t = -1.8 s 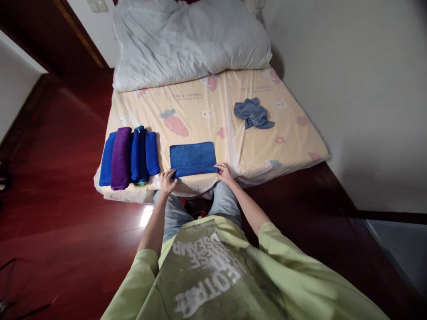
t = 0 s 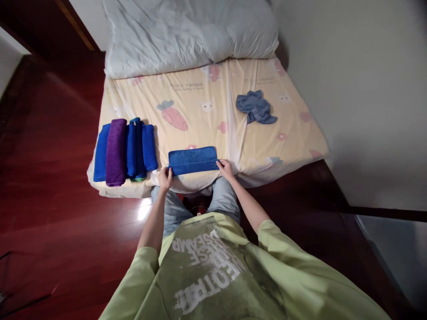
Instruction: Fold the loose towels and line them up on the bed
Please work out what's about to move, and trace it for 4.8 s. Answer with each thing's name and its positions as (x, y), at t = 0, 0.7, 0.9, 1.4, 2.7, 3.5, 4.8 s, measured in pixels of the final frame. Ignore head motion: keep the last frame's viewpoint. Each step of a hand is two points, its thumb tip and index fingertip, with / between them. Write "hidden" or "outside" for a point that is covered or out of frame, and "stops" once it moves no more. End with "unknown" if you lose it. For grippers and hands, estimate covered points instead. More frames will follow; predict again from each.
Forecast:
small blue square towel: (193, 161) (193, 161) (193, 161) (193, 161) (194, 165) (193, 165) (154, 157)
left hand: (170, 168)/(170, 172) (172, 169)/(172, 169) (172, 169)/(176, 169) (178, 174)/(177, 168) (170, 168)/(169, 173) (177, 172)/(179, 167) (151, 184)/(157, 175)
right hand: (217, 161)/(219, 166) (215, 163)/(219, 164) (216, 163)/(216, 165) (215, 169)/(212, 164) (214, 158)/(217, 164) (213, 164)/(209, 163) (161, 131)/(156, 134)

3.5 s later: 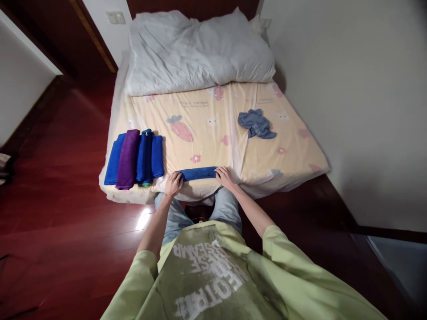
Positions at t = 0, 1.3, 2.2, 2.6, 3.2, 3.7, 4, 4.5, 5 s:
small blue square towel: (197, 173) (161, 164) (152, 154) stops
long gray-blue towel: (256, 124) (256, 124) (256, 124) (256, 124) (256, 124) (254, 121) (253, 120) (256, 132) (245, 156)
left hand: (182, 179)/(184, 174) (158, 188)/(163, 181) (159, 187)/(163, 176) (198, 182)/(205, 176) (211, 168)/(212, 167) (211, 169)/(212, 167) (211, 170)/(211, 168) (212, 168)/(212, 168) (219, 174)/(219, 173)
right hand: (216, 173)/(212, 172) (170, 140)/(166, 143) (187, 158)/(182, 149) (232, 167)/(230, 162) (230, 171)/(230, 163) (253, 133)/(251, 130) (260, 130)/(258, 127) (271, 148)/(266, 148) (233, 190)/(227, 192)

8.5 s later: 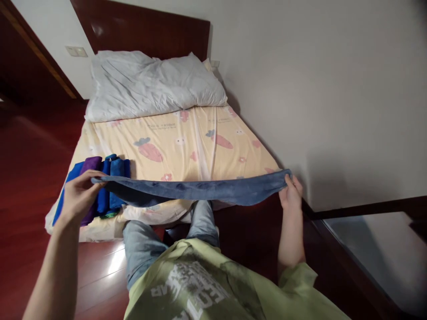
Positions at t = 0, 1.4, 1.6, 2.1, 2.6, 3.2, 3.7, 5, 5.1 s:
long gray-blue towel: (197, 190) (168, 180) (168, 184) (169, 182) (177, 179) (187, 178) stops
left hand: (108, 180)/(105, 178) (57, 176)/(57, 170) (57, 176)/(57, 172) (59, 173)/(60, 173) (73, 160)/(75, 167) (90, 159)/(88, 163) (104, 144)/(105, 152) (133, 207)/(135, 205) (135, 209)/(137, 208)
right hand: (285, 174)/(283, 174) (261, 153)/(261, 156) (259, 154)/(259, 156) (257, 155)/(258, 155) (263, 150)/(264, 151) (266, 150)/(268, 156) (256, 140)/(258, 146) (237, 180)/(237, 181) (238, 180)/(239, 182)

